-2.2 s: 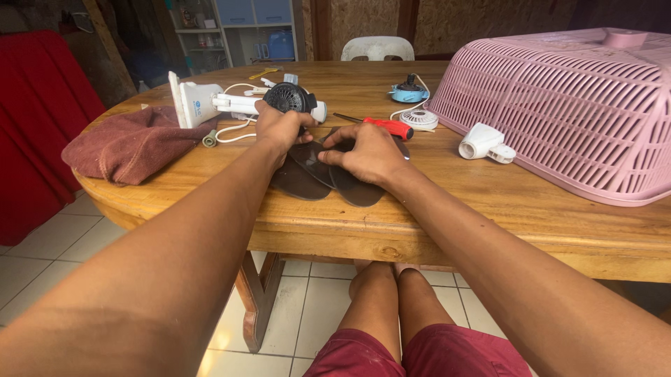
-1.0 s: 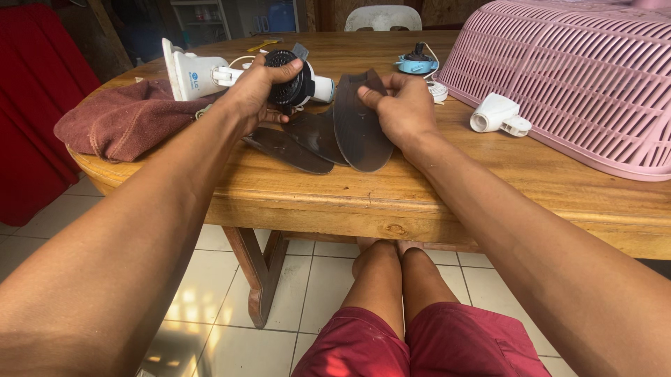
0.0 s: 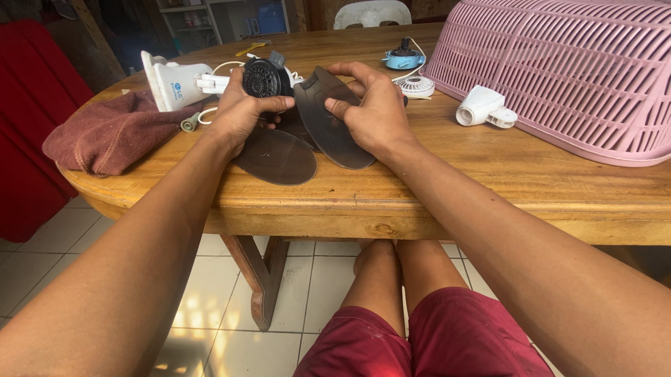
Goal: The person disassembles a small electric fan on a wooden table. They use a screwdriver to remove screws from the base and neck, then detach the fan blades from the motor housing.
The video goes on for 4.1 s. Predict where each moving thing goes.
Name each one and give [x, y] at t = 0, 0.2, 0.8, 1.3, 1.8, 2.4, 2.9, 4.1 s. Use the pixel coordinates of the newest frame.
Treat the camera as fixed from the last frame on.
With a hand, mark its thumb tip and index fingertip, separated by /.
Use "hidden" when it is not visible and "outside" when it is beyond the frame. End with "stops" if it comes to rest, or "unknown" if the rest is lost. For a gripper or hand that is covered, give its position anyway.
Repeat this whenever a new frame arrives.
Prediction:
dark translucent fan blade: [333, 118] [332, 119] [327, 114] [330, 92] [327, 98] [324, 104] [323, 104] [313, 106]
left hand: [293, 103]/[262, 75] [291, 102]/[262, 76] [288, 98]/[260, 75] [281, 89]/[259, 71] [267, 78]/[256, 65] [267, 77]/[254, 63] [267, 77]/[255, 64] [271, 82]/[259, 67]
right hand: [327, 103]/[330, 67] [327, 104]/[337, 73] [321, 112]/[323, 64] [333, 89]/[331, 44] [335, 87]/[342, 70] [335, 82]/[331, 70] [330, 82]/[328, 71] [322, 85]/[319, 68]

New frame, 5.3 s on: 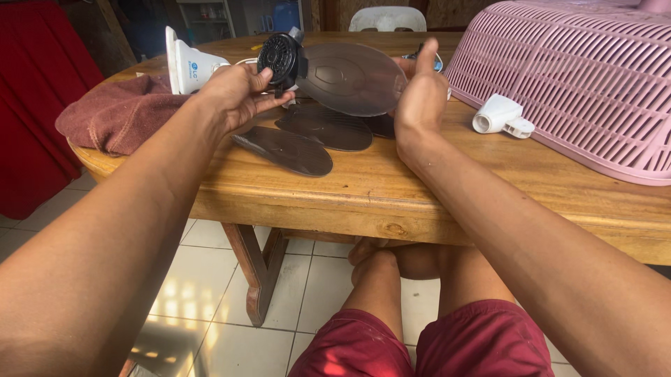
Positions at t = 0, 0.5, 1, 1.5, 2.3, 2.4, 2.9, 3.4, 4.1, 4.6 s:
white clip fan body with black hub: [257, 67] [254, 56] [242, 65] [231, 70] [231, 44] [233, 55] [230, 59] [227, 81] [215, 77] [215, 81]
dark translucent fan blade: [351, 79] [343, 28] [329, 66] [303, 83] [206, 102] [200, 112] [208, 120] [225, 127] [228, 119] [233, 125]
dark translucent fan blade: [326, 128] [317, 127] [355, 117] [365, 97] [297, 128] [287, 172] [363, 121] [352, 98] [347, 96] [347, 95]
left hand: [272, 71]/[283, 71] [257, 30]/[269, 45] [268, 33]/[270, 45] [237, 43]/[255, 56] [232, 1]/[245, 31] [244, 13]/[251, 38] [285, 79]/[289, 49] [291, 71]/[270, 44] [264, 18]/[268, 47] [265, 25]/[268, 58]
right hand: [427, 48]/[393, 73] [325, 118]/[354, 94] [361, 104]/[370, 90] [371, 92]/[377, 82] [316, 110]/[313, 116] [299, 138]/[299, 141] [369, 107]/[376, 109] [367, 85]/[362, 90] [365, 86]/[362, 82] [350, 96]/[355, 87]

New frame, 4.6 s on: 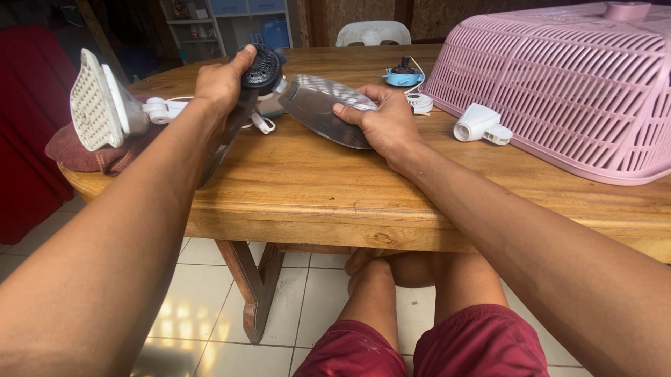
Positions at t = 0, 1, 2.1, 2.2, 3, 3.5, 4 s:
dark translucent fan blade: [223, 141] [229, 149] [232, 152] [232, 151] [230, 152] stops

